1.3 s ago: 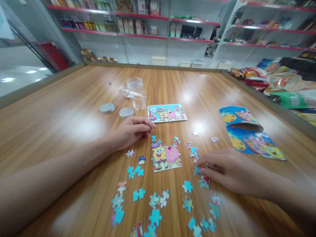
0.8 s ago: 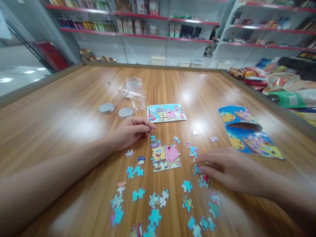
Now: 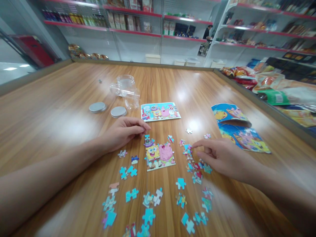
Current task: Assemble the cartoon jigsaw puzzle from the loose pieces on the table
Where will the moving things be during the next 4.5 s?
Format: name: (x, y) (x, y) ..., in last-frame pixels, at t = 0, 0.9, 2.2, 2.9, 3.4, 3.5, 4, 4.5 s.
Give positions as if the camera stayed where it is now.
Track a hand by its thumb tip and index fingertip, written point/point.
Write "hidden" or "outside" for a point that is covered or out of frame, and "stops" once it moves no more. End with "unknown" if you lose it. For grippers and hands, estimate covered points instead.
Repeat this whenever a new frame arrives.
lilac puzzle piece: (207, 136) (206, 137) (199, 148) (198, 149) (199, 148) (199, 148) (199, 148) hidden
left hand: (145, 131)/(148, 130) (146, 132)/(148, 131) (146, 133)/(149, 133) (146, 134)/(149, 134) stops
right hand: (200, 152)/(194, 151) (211, 142)/(207, 138) (203, 153)/(203, 156) (202, 153)/(201, 156) (201, 155)/(198, 157) (199, 160)/(197, 163) (200, 168)/(196, 168) (199, 160)/(191, 158)

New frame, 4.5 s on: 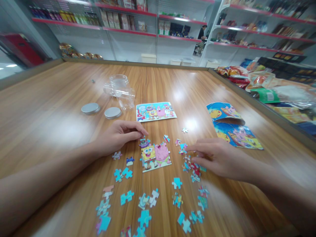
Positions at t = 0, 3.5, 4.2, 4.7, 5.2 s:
left hand: (143, 135)/(146, 137) (144, 138)/(149, 140) (144, 140)/(147, 142) (144, 145)/(151, 148) (144, 145)/(150, 148)

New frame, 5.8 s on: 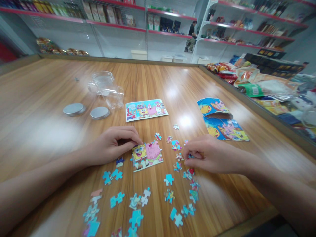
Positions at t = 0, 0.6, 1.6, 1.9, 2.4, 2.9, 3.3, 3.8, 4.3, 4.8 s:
right hand: (188, 162)/(188, 163) (188, 169)/(189, 169) (186, 167)/(183, 167) (187, 164)/(184, 166) (188, 160)/(182, 160) (187, 163)/(180, 163) (191, 143)/(186, 144) (194, 140)/(190, 142) (179, 153)/(173, 147) (180, 152)/(167, 147)

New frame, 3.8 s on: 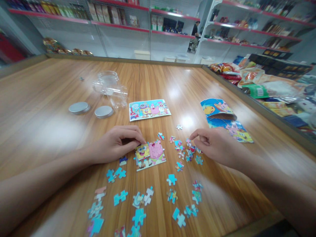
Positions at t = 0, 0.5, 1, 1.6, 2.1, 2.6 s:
pink and white puzzle piece: (172, 140) (172, 139) (170, 145) (171, 154) stops
left hand: (139, 144)/(144, 147) (139, 144)/(145, 146) (140, 148)/(148, 150) (141, 148)/(147, 150) (141, 148)/(147, 150) (142, 153)/(149, 153)
right hand: (197, 140)/(193, 143) (182, 154)/(175, 147) (183, 152)/(169, 147) (175, 157)/(171, 155) (172, 159)/(174, 157) (174, 158)/(176, 157)

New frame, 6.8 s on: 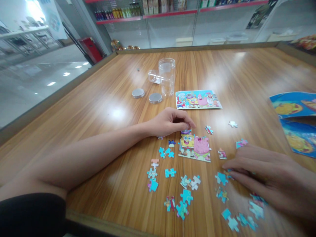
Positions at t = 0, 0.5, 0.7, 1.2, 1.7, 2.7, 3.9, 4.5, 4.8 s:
left hand: (189, 129)/(195, 130) (188, 120)/(192, 121) (189, 127)/(194, 129) (185, 135)/(191, 137) stops

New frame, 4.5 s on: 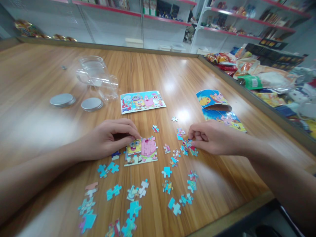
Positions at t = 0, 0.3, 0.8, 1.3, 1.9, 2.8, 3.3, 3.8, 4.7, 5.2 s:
white puzzle piece: (174, 119) (174, 119) (174, 120) (173, 128) (167, 129) (167, 140) (166, 140) (166, 143) (165, 146) (165, 147)
partly assembled cartoon puzzle: (141, 151) (141, 151) (141, 151) (141, 151) (141, 151) (143, 151) (144, 145) (145, 146) (147, 145) (148, 145)
left hand: (133, 140)/(139, 141) (133, 140)/(139, 141) (133, 141)/(140, 141) (133, 140)/(140, 141) (134, 140)/(141, 141) (136, 156)/(146, 151) (138, 151)/(149, 146) (138, 152)/(149, 146) (137, 155)/(154, 144) (138, 156)/(154, 144)
right hand: (195, 143)/(195, 143) (189, 138)/(183, 135) (182, 139)/(173, 127) (179, 132)/(178, 130) (169, 148)/(168, 143) (171, 142)/(171, 141) (172, 141)/(171, 140) (171, 145)/(169, 142) (170, 148)/(169, 146) (173, 146)/(168, 147)

